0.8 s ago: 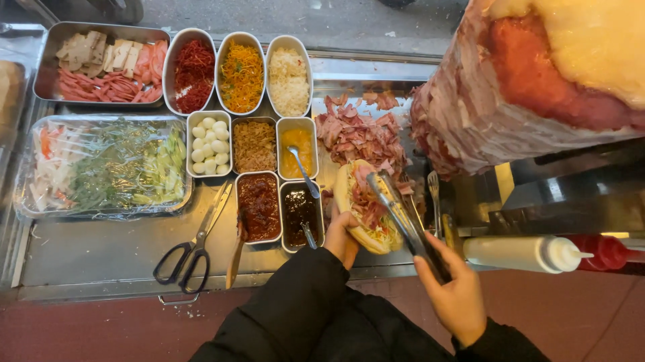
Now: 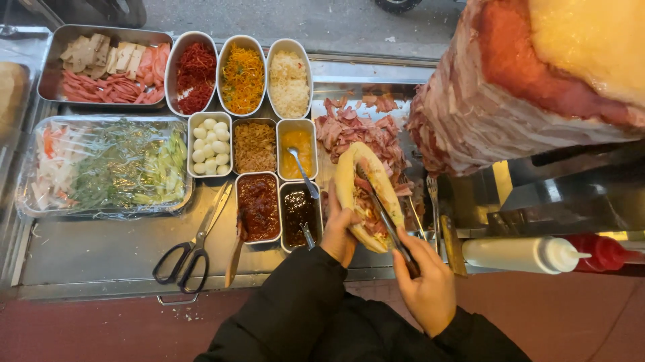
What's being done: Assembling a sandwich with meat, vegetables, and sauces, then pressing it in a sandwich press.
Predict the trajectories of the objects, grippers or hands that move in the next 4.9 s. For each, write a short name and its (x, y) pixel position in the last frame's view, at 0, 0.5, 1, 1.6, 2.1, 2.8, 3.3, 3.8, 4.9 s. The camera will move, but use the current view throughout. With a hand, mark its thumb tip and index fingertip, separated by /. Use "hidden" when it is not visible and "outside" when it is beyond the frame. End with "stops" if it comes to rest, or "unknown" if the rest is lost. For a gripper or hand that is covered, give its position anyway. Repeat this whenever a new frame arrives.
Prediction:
filled bread roll sandwich: (368, 197) (344, 200) (290, 206) (301, 218) (303, 212) outside outside outside hidden
black metal tongs: (388, 223) (374, 248) (397, 237) (405, 234) (376, 274) outside outside outside hidden
left hand: (356, 216)/(336, 176) (304, 195)/(332, 180) (247, 209)/(289, 183) (260, 205)/(303, 198) (263, 219)/(307, 191) outside outside outside outside
right hand: (395, 253)/(398, 230) (389, 282)/(390, 256) (409, 271)/(415, 243) (417, 264)/(415, 242) (385, 318)/(394, 279) outside outside outside outside

